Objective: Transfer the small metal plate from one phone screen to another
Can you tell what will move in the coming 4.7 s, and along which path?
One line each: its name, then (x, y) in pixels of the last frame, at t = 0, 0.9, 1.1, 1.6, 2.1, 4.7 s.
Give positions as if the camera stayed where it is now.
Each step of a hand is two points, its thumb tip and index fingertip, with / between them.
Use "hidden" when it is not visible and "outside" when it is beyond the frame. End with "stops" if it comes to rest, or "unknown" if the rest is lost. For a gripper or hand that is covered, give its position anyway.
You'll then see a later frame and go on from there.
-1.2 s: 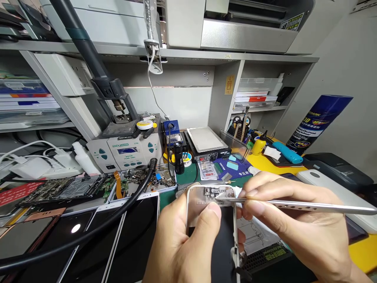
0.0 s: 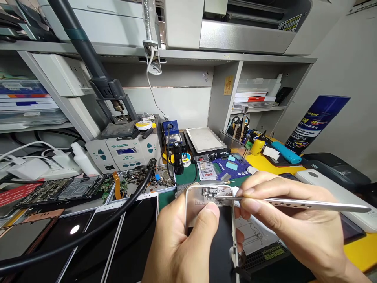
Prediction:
metal tweezers: (293, 204) (293, 206) (290, 212) (290, 213) (291, 212) (282, 189)
right hand: (241, 200)/(246, 206) (239, 201)/(246, 206) (239, 203)/(244, 209) (244, 205)/(247, 209) (241, 206)/(248, 211) (247, 191)/(249, 198)

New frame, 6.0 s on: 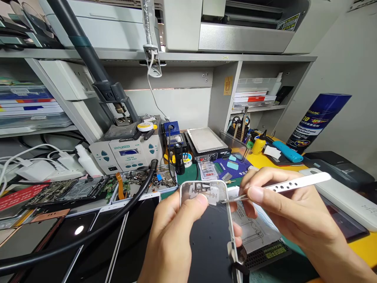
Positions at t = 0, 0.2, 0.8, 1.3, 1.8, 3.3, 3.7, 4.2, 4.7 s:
phone screen with silver rim and black backing: (206, 241) (207, 241) (206, 238) (202, 218) (205, 215) (225, 223) (214, 231) (213, 236) (213, 230)
metal tweezers: (276, 188) (279, 188) (278, 177) (245, 201) (254, 202) (265, 180) (253, 192) (248, 197) (248, 196)
double-edged razor blade: (204, 197) (204, 196) (200, 190) (191, 181) (197, 176) (223, 193) (219, 200) (217, 205) (218, 203)
left hand: (207, 190)/(225, 204) (219, 191)/(230, 208) (209, 188)/(224, 197) (204, 181)/(214, 176) (206, 180)/(209, 183) (235, 207)/(226, 218) (216, 208)/(214, 227) (210, 208)/(209, 238) (214, 206)/(212, 231)
right hand: (247, 190)/(251, 200) (248, 189)/(250, 199) (266, 157)/(264, 182) (215, 210)/(231, 221) (216, 212)/(244, 223) (229, 184)/(238, 193) (224, 192)/(242, 202) (221, 196)/(244, 216) (220, 196)/(238, 213)

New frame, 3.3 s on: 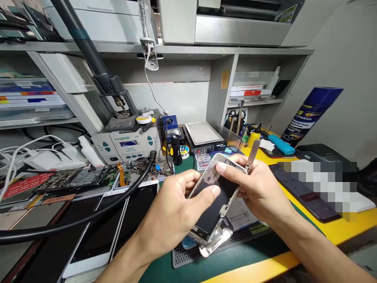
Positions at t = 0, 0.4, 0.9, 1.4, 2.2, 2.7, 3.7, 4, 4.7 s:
phone screen with silver rim and black backing: (212, 200) (203, 207) (201, 211) (202, 206) (202, 169) (204, 171) (185, 177) (179, 177) (178, 182)
metal tweezers: (249, 164) (239, 174) (233, 178) (234, 177) (251, 163) (254, 168) (236, 182) (233, 184) (226, 179)
double-edged razor blade: (212, 175) (209, 182) (207, 186) (207, 184) (220, 161) (220, 162) (204, 175) (203, 175) (198, 174)
left hand: (221, 186)/(213, 196) (205, 187)/(203, 205) (200, 188)/(198, 213) (204, 185)/(202, 208) (200, 165)/(201, 161) (197, 170)/(198, 152) (204, 171)/(199, 162) (204, 171)/(200, 166) (195, 171)/(171, 155)
right hand: (217, 167)/(226, 176) (213, 175)/(230, 184) (210, 178)/(230, 195) (209, 178)/(225, 193) (223, 158)/(239, 177) (225, 158)/(243, 180) (210, 176)/(235, 200) (205, 184)/(227, 205) (203, 176)/(219, 199)

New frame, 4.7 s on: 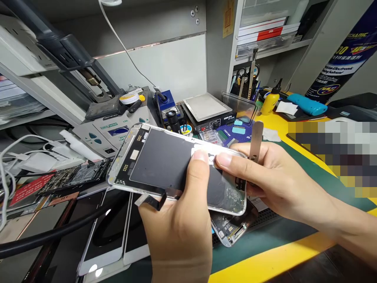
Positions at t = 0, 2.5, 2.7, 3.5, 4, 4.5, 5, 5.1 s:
phone screen with silver rim and black backing: (180, 169) (167, 163) (171, 165) (191, 169) (190, 170) (193, 174) (191, 166) (191, 165)
metal tweezers: (254, 156) hidden outside (307, 151) (301, 149) (279, 160) (281, 146) (282, 144)
double-edged razor blade: (208, 155) (191, 149) (202, 153) (218, 154) (220, 156) (219, 158) (211, 150) (210, 149)
left hand: (202, 151)/(166, 134) (178, 152)/(160, 146) (183, 144)/(172, 142) (202, 149)/(182, 140) (203, 154)/(180, 137) (222, 154)/(208, 155) (198, 142)/(188, 134) (203, 143)/(189, 136)

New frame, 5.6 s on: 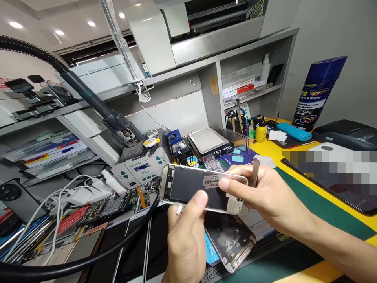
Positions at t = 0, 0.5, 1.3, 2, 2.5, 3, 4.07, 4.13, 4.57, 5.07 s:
phone screen with silver rim and black backing: (202, 189) (210, 187) (205, 193) (204, 195) (213, 195) (215, 196) (211, 211) (204, 206) (177, 178) (175, 177)
metal tweezers: (253, 180) (260, 194) (274, 210) (279, 214) (263, 189) (253, 177) (249, 165) (260, 162) (251, 159) (242, 127)
double-edged razor blade: (214, 182) (215, 188) hidden hidden (216, 187) (216, 187) (204, 195) (196, 189) (167, 170) (164, 170)
left hand: (199, 185)/(200, 170) (206, 186)/(175, 166) (202, 195)/(174, 191) (205, 197)/(174, 195) (207, 187)/(186, 182) (211, 187)/(199, 205) (210, 192)/(207, 212) (203, 186)/(202, 202) (172, 172)/(172, 170) (168, 173)/(169, 175)
right hand: (215, 185)/(228, 192) (225, 191)/(221, 194) (233, 194)/(227, 194) (234, 193)/(228, 194) (223, 183)/(239, 199) (219, 189)/(229, 191) (225, 166)/(236, 178) (230, 155)/(239, 170) (225, 151)/(230, 167) (228, 140)/(226, 147)

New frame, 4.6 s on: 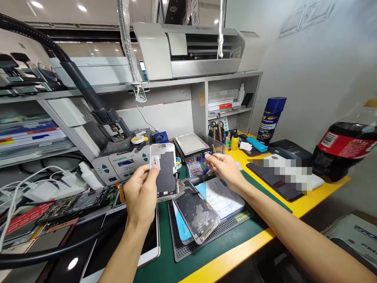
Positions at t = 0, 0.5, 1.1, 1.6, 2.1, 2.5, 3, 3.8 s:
phone screen with silver rim and black backing: (164, 171) (162, 170) (168, 173) (179, 174) (185, 179) (187, 181) (188, 180) (192, 177)
metal tweezers: (223, 159) (220, 136) (212, 168) hidden hidden hidden hidden hidden
double-edged razor blade: (155, 163) (152, 163) (158, 164) (170, 166) (177, 170) (185, 172) (190, 173) (194, 173)
left hand: (160, 164)/(159, 164) (156, 166)/(155, 169) (162, 166)/(163, 172) (175, 167)/(173, 173) (182, 171)/(181, 179) (188, 179)/(189, 184) (189, 180)/(192, 183) (192, 184)/(195, 180)
right hand: (205, 152)/(208, 165) (209, 145)/(207, 151) (207, 163)/(207, 164) (200, 163)/(201, 165) (192, 164)/(194, 156) (196, 175)/(186, 166) (196, 173)/(196, 172) (195, 170)/(201, 169)

